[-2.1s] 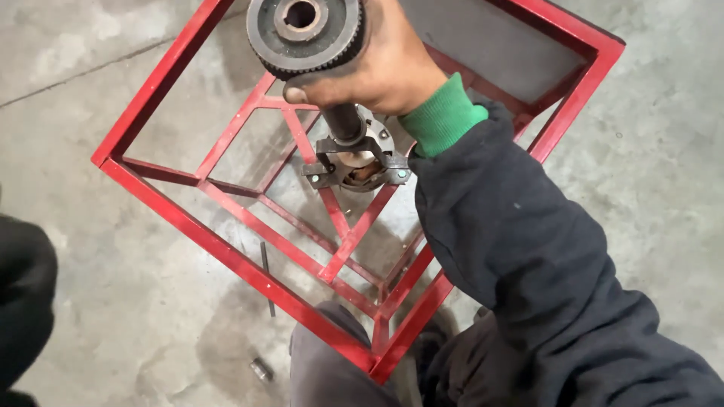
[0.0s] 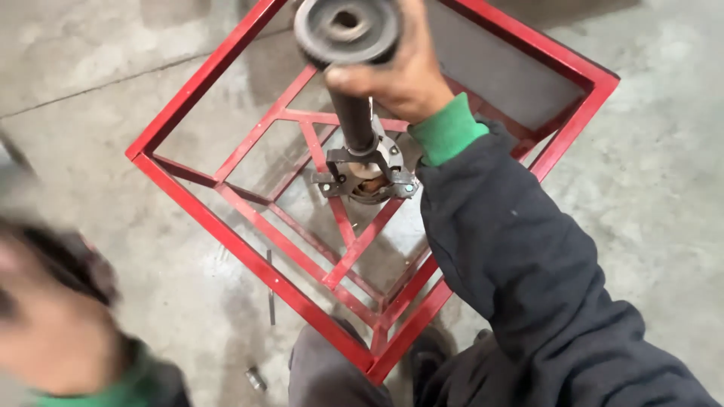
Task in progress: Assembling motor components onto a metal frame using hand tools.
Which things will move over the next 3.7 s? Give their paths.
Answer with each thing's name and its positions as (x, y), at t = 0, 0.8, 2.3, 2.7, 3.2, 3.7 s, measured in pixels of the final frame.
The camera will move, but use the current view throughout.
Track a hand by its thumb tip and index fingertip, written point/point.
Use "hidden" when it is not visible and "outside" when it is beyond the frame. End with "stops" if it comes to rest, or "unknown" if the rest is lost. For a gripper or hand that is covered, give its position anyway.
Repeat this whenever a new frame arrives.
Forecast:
toothed metal pulley: (347, 27) (516, 289) hidden hidden hidden hidden
long dark steel pipe: (354, 118) (354, 118) (317, 144) (315, 155) (316, 162) (305, 155)
right hand: (336, 85)/(350, 2) (495, 300)/(521, 283) (388, 177)/(390, 154) (381, 142)/(375, 141) (380, 135)/(376, 132) (401, 157)/(401, 139)

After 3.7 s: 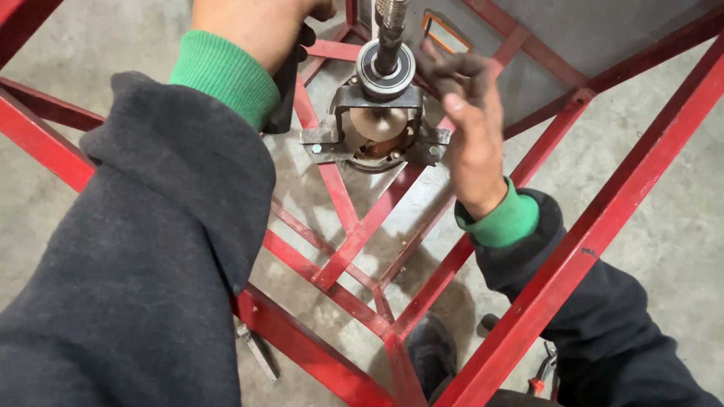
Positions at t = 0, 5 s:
long dark steel pipe: (284, 90) (220, 386)
U-shaped metal bracket: (378, 101) (365, 77)
left hand: (321, 11)/(315, 6) outside
right hand: (458, 94)/(452, 65) (439, 120)/(441, 113)

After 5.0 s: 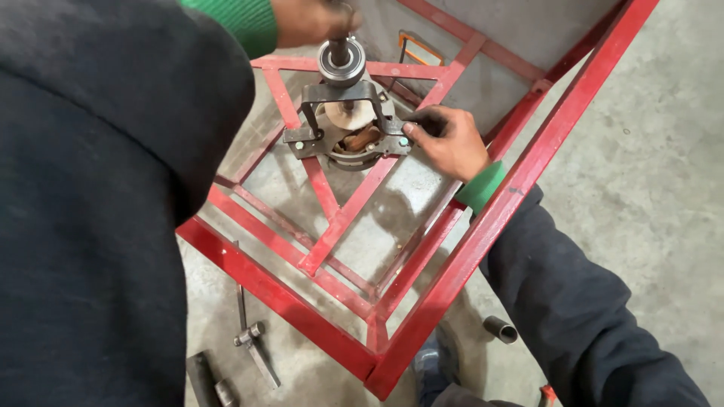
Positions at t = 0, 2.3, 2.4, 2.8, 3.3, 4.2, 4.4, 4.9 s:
right hand: (407, 126)/(410, 121) (352, 99)/(354, 87) (354, 98)/(351, 81) (343, 104)/(340, 86) (343, 105)/(343, 84) (377, 138)/(382, 108) stops

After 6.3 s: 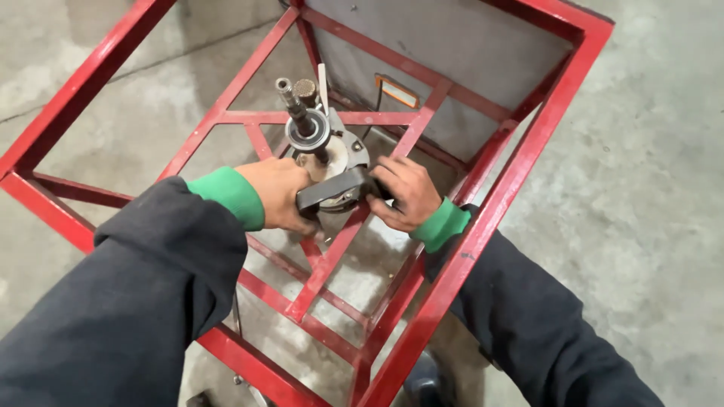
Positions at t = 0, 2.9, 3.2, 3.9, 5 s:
red metal frame: (328, 209) (328, 209) (328, 209) (328, 209) (305, 165)
right hand: (373, 200)/(372, 173) (339, 115)/(322, 132) (336, 110)/(319, 133) (484, 154)/(481, 156) (372, 129)/(366, 134)

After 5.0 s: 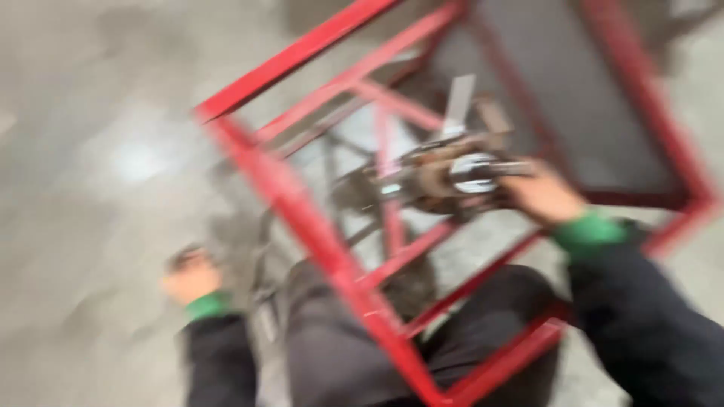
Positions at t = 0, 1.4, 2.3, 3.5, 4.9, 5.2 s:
small metal hammer: (266, 311) (362, 266) (424, 172) (420, 184) (323, 291) (264, 302)
red metal frame: (436, 187) (417, 189) (411, 184) (408, 183) (426, 183) (429, 190)
left hand: (193, 254)/(187, 249) (362, 282)/(360, 261) (430, 184)/(423, 173) (427, 191)/(417, 180) (334, 305)/(331, 287) (274, 308)/(260, 308)
right hand: (501, 181)/(488, 177) (494, 165)/(481, 159) (494, 167)/(483, 146) (495, 167)/(482, 151) (503, 174)/(521, 141) (618, 154)/(602, 125)

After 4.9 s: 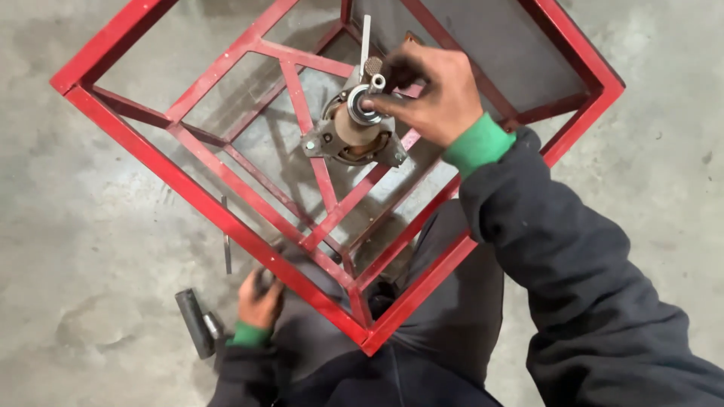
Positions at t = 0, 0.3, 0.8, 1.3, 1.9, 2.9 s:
small metal hammer: (269, 268) (233, 293) (268, 303) hidden hidden hidden
left hand: (281, 279)/(278, 263) (245, 298)/(233, 301) (94, 219)/(102, 227) (386, 67)/(373, 37) (364, 82)/(368, 56) (379, 91)/(376, 57)
right hand: (373, 105)/(385, 68) (463, 56)/(441, 29) (403, 130)/(382, 89) (399, 127)/(380, 88) (394, 127)/(379, 88) (398, 122)/(378, 90)

